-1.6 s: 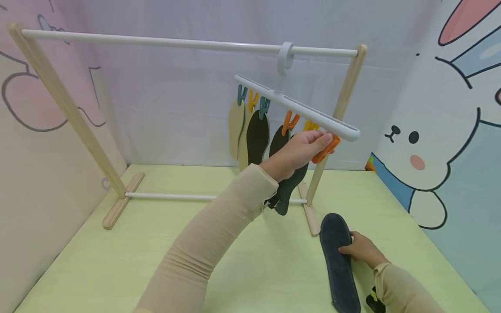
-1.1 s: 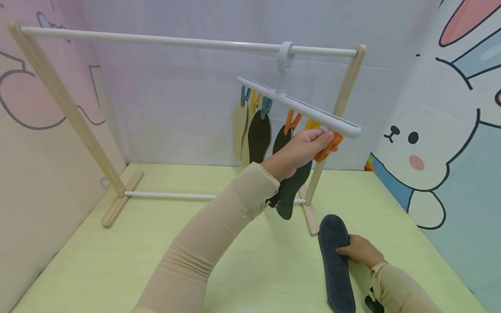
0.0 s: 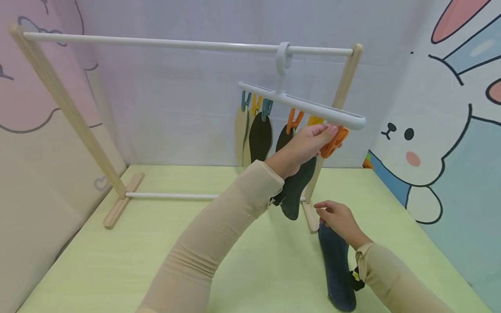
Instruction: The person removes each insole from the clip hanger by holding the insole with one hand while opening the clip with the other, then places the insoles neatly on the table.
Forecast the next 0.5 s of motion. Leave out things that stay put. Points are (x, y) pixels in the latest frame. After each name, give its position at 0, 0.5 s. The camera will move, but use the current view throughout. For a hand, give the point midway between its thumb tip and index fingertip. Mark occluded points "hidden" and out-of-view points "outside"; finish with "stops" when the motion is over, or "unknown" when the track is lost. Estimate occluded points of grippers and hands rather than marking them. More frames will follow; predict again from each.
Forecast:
left hand: (338, 133) (326, 138)

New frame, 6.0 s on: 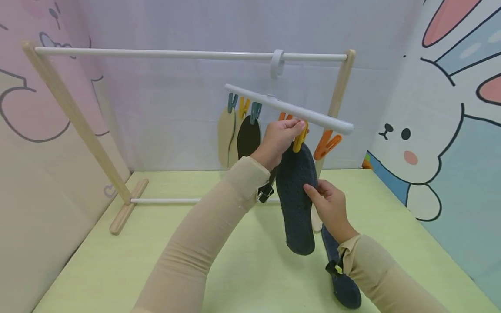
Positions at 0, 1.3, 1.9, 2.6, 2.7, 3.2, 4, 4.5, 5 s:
navy insole: hidden (295, 199) (297, 201) (301, 206) (302, 206) (304, 207) (311, 217) (319, 226) (322, 230)

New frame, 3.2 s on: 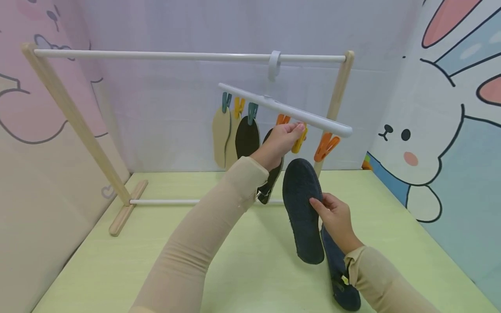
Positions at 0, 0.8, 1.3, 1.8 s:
navy insole: (302, 210) (309, 219) (317, 229) (321, 233)
right hand: (310, 199) (314, 202) (319, 210) (322, 212)

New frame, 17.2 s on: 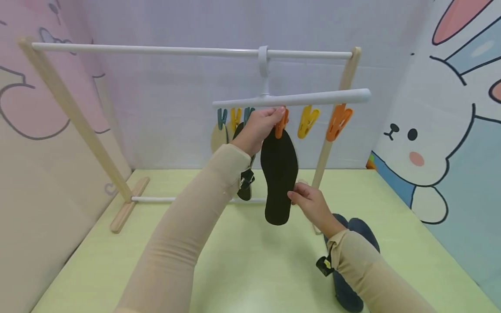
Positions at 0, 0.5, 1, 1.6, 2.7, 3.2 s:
black insole: (279, 174) (278, 175) (276, 177) (276, 178) (277, 181) (278, 185)
right hand: (288, 195) (285, 188) (284, 183) (283, 185) (284, 187) (286, 190)

